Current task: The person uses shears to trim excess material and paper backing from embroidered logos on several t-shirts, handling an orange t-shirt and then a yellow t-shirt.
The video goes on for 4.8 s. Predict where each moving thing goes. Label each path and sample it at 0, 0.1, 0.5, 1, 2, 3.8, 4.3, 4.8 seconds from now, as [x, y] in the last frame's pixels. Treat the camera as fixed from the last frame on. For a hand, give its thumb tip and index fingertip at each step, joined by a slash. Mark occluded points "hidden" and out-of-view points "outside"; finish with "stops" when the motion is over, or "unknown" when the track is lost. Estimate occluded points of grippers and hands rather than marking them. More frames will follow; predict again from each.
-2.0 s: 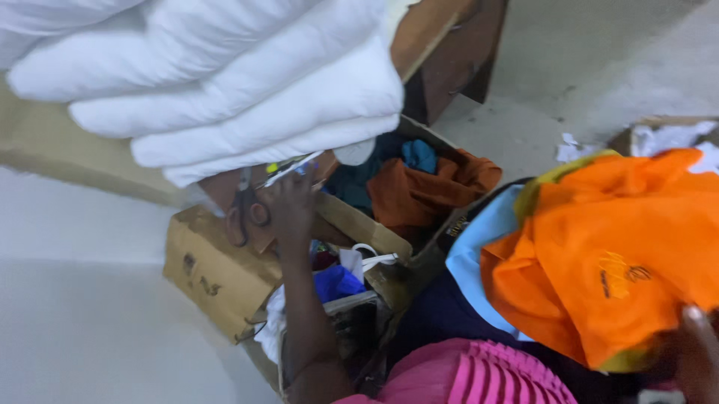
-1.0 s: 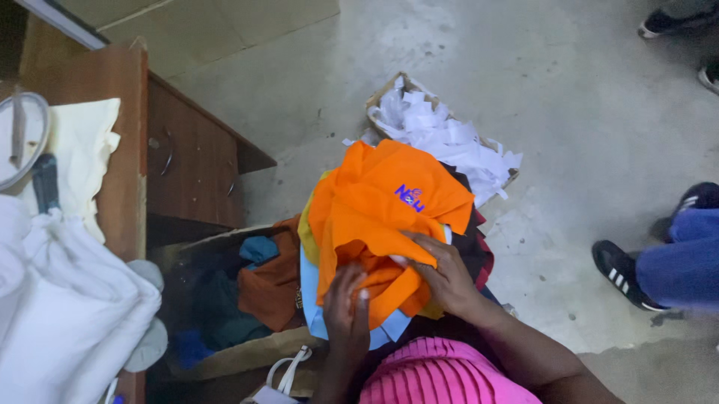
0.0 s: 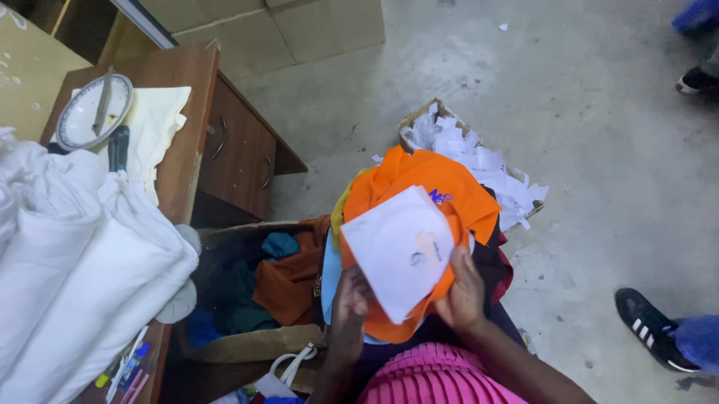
orange embroidered t-shirt: [433, 208] [423, 209] [422, 203] [416, 201] [361, 210] [387, 214] [385, 216] [385, 206]
large black-handled shears: outside outside outside outside outside hidden [395, 259] [375, 313]
white backing paper with orange stitching: [398, 251] [369, 243] [377, 218] [373, 220] [385, 203] [424, 195] [421, 212] [414, 193]
left hand: [364, 299]/[370, 261] [367, 281]/[362, 259] [360, 237]/[352, 229] [355, 234]/[352, 217] [393, 271]/[380, 241] unknown
right hand: [433, 271]/[448, 240] [411, 280]/[415, 256] [409, 265]/[411, 247] [429, 237]/[433, 222] [377, 239]/[384, 231] [429, 212]/[430, 231] [428, 231]/[431, 248] [412, 207]/[413, 225]

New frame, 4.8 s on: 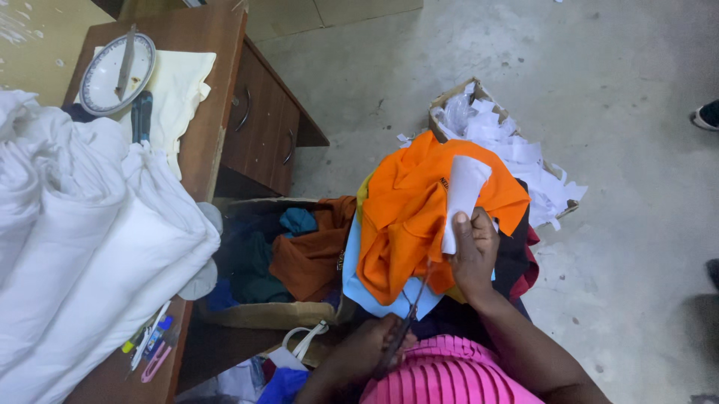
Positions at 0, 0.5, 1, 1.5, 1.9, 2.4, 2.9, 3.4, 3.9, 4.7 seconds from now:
large black-handled shears: [408, 320] [410, 303] [419, 296] [418, 297] [402, 289] [385, 284] [387, 309] [400, 295] [404, 298] [384, 309]
white backing paper with orange stitching: [463, 200] [458, 206] [464, 222] [466, 232] [460, 240] [468, 237] [465, 227] [454, 243] [454, 256] [452, 293]
left hand: [404, 352]/[408, 335] [411, 339]/[412, 322] [415, 330]/[411, 304] [418, 334]/[415, 310] [391, 324]/[382, 308] [362, 320]/[363, 299] [378, 336]/[377, 289] [393, 339]/[384, 302] [391, 345]/[384, 322] [350, 334]/[351, 316]
right hand: [460, 216]/[458, 233] [449, 232]/[453, 232] [451, 258]/[455, 254] [450, 273]/[453, 264] [451, 263]/[447, 253] [483, 249]/[447, 233] [451, 243]/[454, 244] [442, 273]/[441, 267] [434, 286]/[431, 275] [478, 264]/[439, 268]

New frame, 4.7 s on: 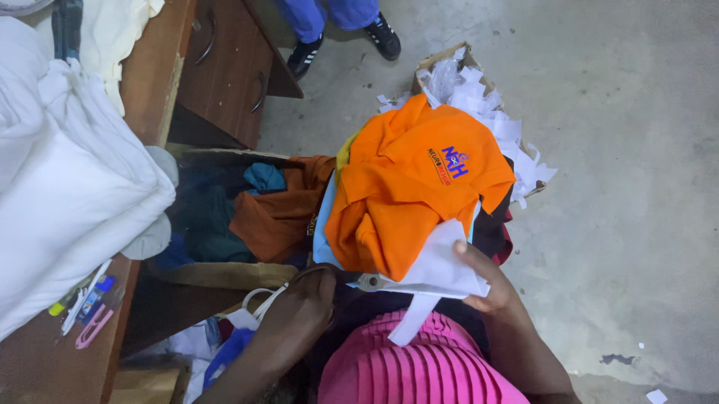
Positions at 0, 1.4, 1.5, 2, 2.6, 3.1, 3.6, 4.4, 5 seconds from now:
orange embroidered t-shirt: [413, 185] [416, 186] [416, 187] [416, 189] [412, 188] [419, 178] [429, 180] [418, 177] [416, 178]
large black-handled shears: [366, 282] [392, 292] [390, 292] [387, 293] [375, 289] [366, 272] [357, 184] [367, 295] [363, 288]
white backing paper with orange stitching: [438, 269] [454, 307] [453, 307] [453, 318] [471, 311] [434, 319] [446, 327] [424, 274] [409, 285]
left hand: [326, 305]/[329, 286] [356, 334]/[362, 303] [355, 331]/[361, 306] [344, 325]/[347, 307] [325, 312]/[337, 291] [366, 302]/[361, 283] [386, 220]/[378, 205] [344, 334]/[334, 321] [339, 333]/[330, 318]
right hand: [470, 243]/[426, 242] [445, 292]/[442, 257] [448, 293]/[445, 264] [447, 291]/[432, 270] [453, 258]/[453, 264] [409, 276]/[436, 284] [426, 280]/[435, 287] [429, 220]/[430, 230] [440, 228]/[444, 243]

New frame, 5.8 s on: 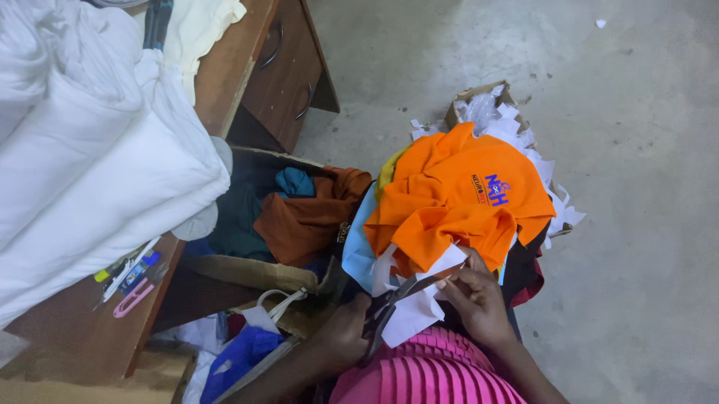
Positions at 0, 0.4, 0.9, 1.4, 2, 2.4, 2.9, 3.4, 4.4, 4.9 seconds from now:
orange embroidered t-shirt: [455, 200] [457, 203] [456, 202] [455, 204] [455, 204] [455, 204] [465, 201] [453, 228] [477, 224] [449, 244]
large black-handled shears: [399, 295] [403, 296] [406, 293] [383, 267] [359, 240] [379, 235] [418, 224] [450, 222] [446, 232] [426, 223]
white backing paper with orange stitching: [416, 301] [414, 306] [422, 305] [498, 297] [568, 190] [564, 204] stops
white backing paper with blue stitching: hidden hidden hidden hidden hidden hidden hidden hidden [429, 281] [452, 275]
left hand: [382, 338]/[373, 320] [384, 328]/[375, 313] [387, 324]/[377, 310] [379, 303]/[375, 294] [362, 256]/[362, 272] unknown
right hand: [439, 280]/[431, 281] [439, 289]/[459, 308] [437, 292]/[450, 307] [522, 266]/[515, 263] [543, 195]/[541, 201] [515, 199]/[513, 193] [539, 177]/[539, 183] [484, 234]/[490, 205] [481, 243]/[487, 214] [467, 255]/[453, 252]

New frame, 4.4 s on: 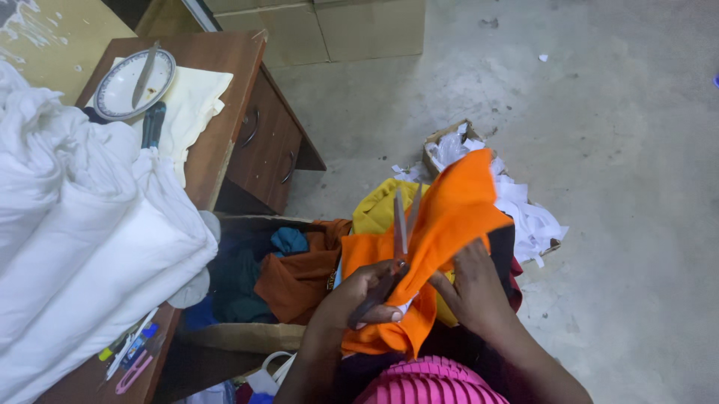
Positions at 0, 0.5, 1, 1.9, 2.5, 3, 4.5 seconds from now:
orange embroidered t-shirt: [427, 252] [409, 275] [405, 270] [378, 247] [394, 248] [393, 243] [390, 254]
large black-handled shears: [398, 264] [379, 258] [345, 205] [373, 249] [374, 238] [399, 235] [383, 212]
white backing paper with blue stitching: [388, 311] [408, 303] [390, 268] [443, 272] [445, 268] [442, 287] [434, 274]
left hand: [403, 311]/[410, 274] [392, 305]/[379, 287] [366, 242]/[353, 230] [380, 255]/[362, 224] [395, 270]/[381, 256] [406, 268]/[391, 253] [393, 246]/[381, 231]
right hand: [426, 269]/[429, 242] [415, 281]/[409, 281] [415, 287]/[412, 270] [467, 243]/[445, 231] [462, 260]/[457, 246] [461, 268]/[472, 257] [450, 228]/[437, 237]

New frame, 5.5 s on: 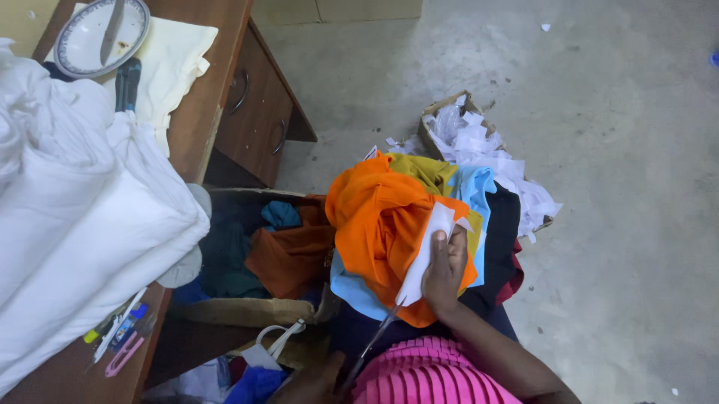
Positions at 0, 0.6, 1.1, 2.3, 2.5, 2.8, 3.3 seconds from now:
large black-handled shears: [373, 340] [380, 322] [384, 319] [386, 326] [390, 322] [396, 319] [403, 303]
white backing paper with blue stitching: [427, 252] [419, 258] [417, 262] [419, 266] [419, 267] [423, 270] [420, 280]
left hand: [353, 390]/[348, 373] [372, 368]/[359, 357] [381, 355]/[366, 342] [379, 370]/[365, 352] [383, 362]/[377, 330] [386, 348]/[378, 338] [398, 340]/[386, 327]
right hand: [442, 234]/[436, 235] [432, 248]/[428, 247] [430, 259]/[429, 259] [431, 256]/[432, 265] [430, 262]/[433, 252] [437, 270]/[441, 255] [432, 281]/[440, 300]

